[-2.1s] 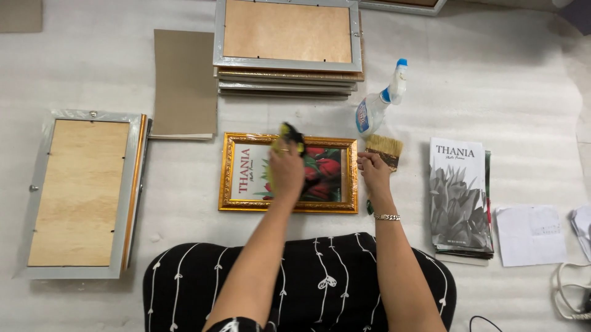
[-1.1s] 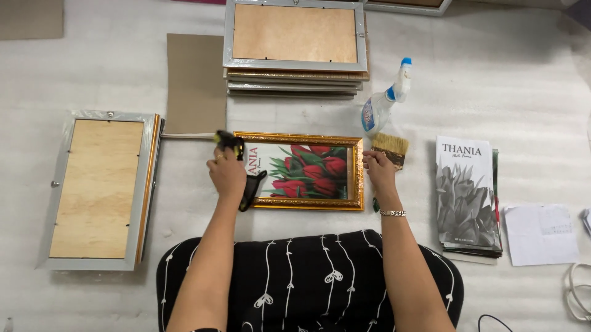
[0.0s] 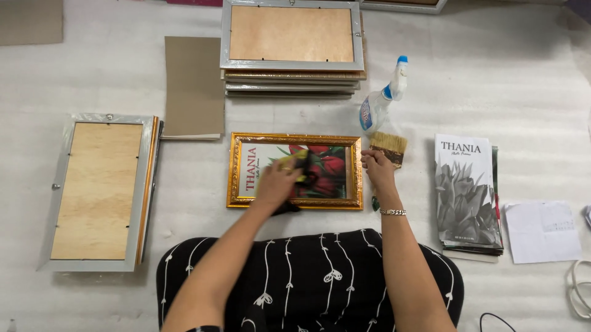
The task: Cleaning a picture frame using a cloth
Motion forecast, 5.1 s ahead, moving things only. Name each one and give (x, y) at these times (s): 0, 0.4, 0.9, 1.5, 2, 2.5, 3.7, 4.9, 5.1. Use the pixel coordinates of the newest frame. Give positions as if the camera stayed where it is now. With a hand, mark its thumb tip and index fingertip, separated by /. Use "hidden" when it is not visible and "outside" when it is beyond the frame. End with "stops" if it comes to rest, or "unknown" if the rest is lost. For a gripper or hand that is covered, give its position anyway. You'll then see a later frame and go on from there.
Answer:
yellow and black cleaning cloth: (292, 173) (244, 185) (345, 190) (245, 196) (301, 198) (317, 195) (283, 177) (261, 162) (235, 158)
left hand: (292, 176)/(299, 172) (254, 183)/(260, 179) (360, 203)/(369, 187) (244, 198)/(255, 197) (319, 208)/(328, 208) (327, 197)/(337, 198) (286, 178)/(299, 173) (269, 160)/(277, 151) (235, 157)/(237, 144)

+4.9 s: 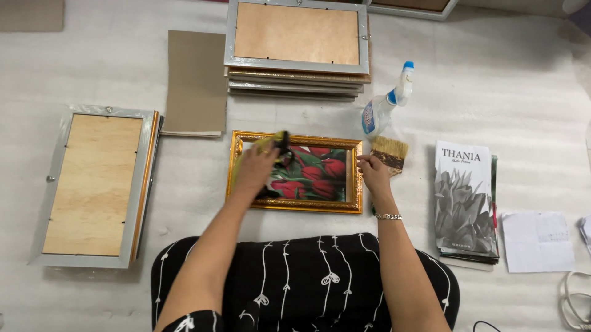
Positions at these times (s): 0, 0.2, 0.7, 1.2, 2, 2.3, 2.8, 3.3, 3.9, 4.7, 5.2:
yellow and black cleaning cloth: (261, 160) (236, 155) (336, 164) (330, 199) (300, 192) (289, 155) (278, 184) (257, 185) (254, 157) (250, 154) (254, 169)
left hand: (269, 158)/(278, 149) (236, 154)/(239, 141) (347, 156)/(350, 149) (343, 207)/(349, 200) (304, 195)/(311, 193) (299, 150)/(304, 146) (277, 184)/(283, 182) (264, 189)/(269, 182) (260, 154)/(264, 146) (254, 152)/(251, 140) (258, 167)/(258, 158)
right hand: (363, 163)/(358, 159) (362, 162)/(357, 157) (362, 159)/(357, 156) (364, 158)/(358, 154) (360, 161)/(354, 156) (361, 162)/(355, 157) (357, 163)/(352, 159) (355, 164)/(351, 160) (356, 165)/(350, 162) (352, 167)/(348, 163) (350, 166)/(346, 163)

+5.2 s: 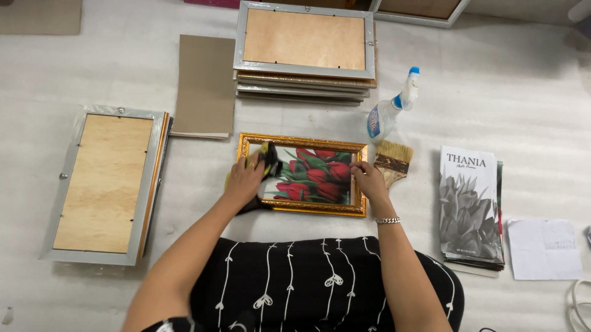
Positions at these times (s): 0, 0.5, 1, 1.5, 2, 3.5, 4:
yellow and black cleaning cloth: (258, 172) (292, 195) (301, 154) (327, 174) (331, 201) (344, 178) (332, 162)
left hand: (262, 171)/(262, 161) (299, 199)/(302, 192) (308, 151)/(311, 143) (328, 178)/(335, 176) (338, 208)/(345, 203) (361, 185)/(367, 177) (339, 156)/(339, 155)
right hand: (353, 171)/(349, 168) (352, 172)/(348, 168) (353, 170)/(349, 166) (355, 168)/(351, 164) (374, 164)/(367, 157) stops

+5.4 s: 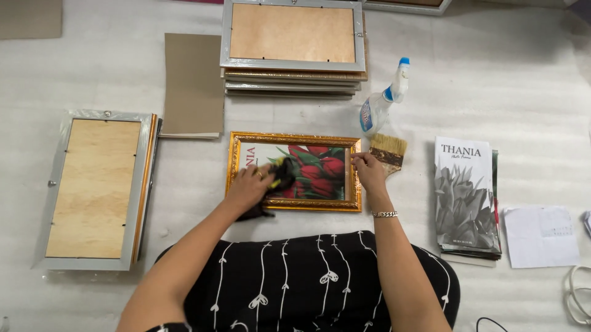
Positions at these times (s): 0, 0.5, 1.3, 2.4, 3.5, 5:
yellow and black cleaning cloth: (268, 183) (261, 180) (245, 193) (342, 162) (339, 176) (261, 184)
left hand: (267, 181)/(271, 177) (268, 181)/(269, 176) (247, 196)/(249, 187) (355, 162)/(356, 151) (355, 179)/(355, 170) (261, 184)/(269, 179)

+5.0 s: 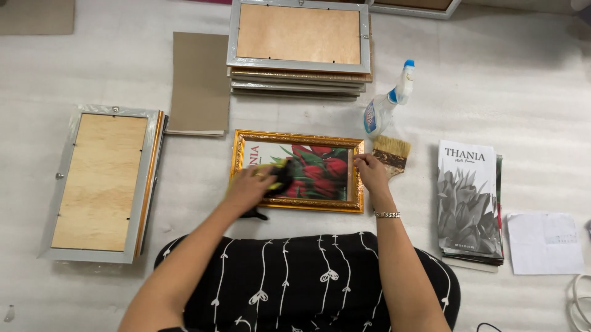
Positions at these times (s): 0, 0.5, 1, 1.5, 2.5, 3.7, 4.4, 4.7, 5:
yellow and black cleaning cloth: (264, 184) (306, 194) (296, 198) (269, 197) (245, 187) (245, 165) (318, 169) (247, 160) (259, 156)
left hand: (264, 184)/(272, 179) (318, 198)/(323, 193) (302, 201)/(311, 199) (279, 200)/(289, 199) (245, 189)/(250, 184) (253, 163)/(256, 157) (327, 168)/(334, 164) (252, 158)/(259, 151) (276, 153)/(278, 147)

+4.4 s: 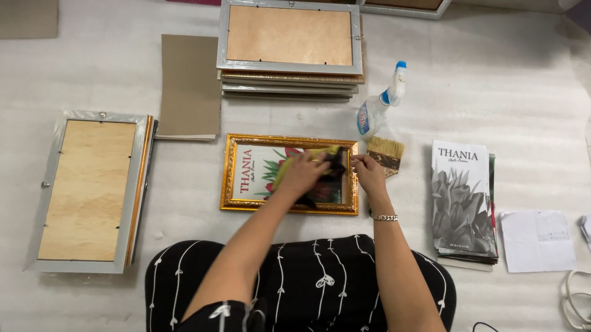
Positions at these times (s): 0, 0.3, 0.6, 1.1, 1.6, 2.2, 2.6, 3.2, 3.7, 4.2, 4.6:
yellow and black cleaning cloth: (311, 170) (240, 161) (252, 157) (333, 163) (239, 148) (246, 181) (274, 157) (293, 153) (316, 192) (326, 181) (331, 174)
left hand: (320, 168)/(327, 164) (245, 159)/(252, 152) (269, 154)/(271, 148) (354, 159)/(357, 154) (244, 146)/(247, 134) (250, 181)/(253, 175) (281, 159)/(283, 150) (300, 148)/(304, 140) (319, 193)/(330, 190) (337, 185)/(344, 176) (338, 174)/(348, 166)
right hand: (354, 163)/(350, 159) (351, 164)/(348, 161) (352, 162)/(347, 158) (356, 161)/(351, 158) (354, 163)/(348, 158) (349, 164)/(345, 160) (347, 165)/(343, 161) (346, 164)/(343, 162) (351, 161)/(345, 158) (359, 158)/(354, 153) (364, 156)/(358, 151)

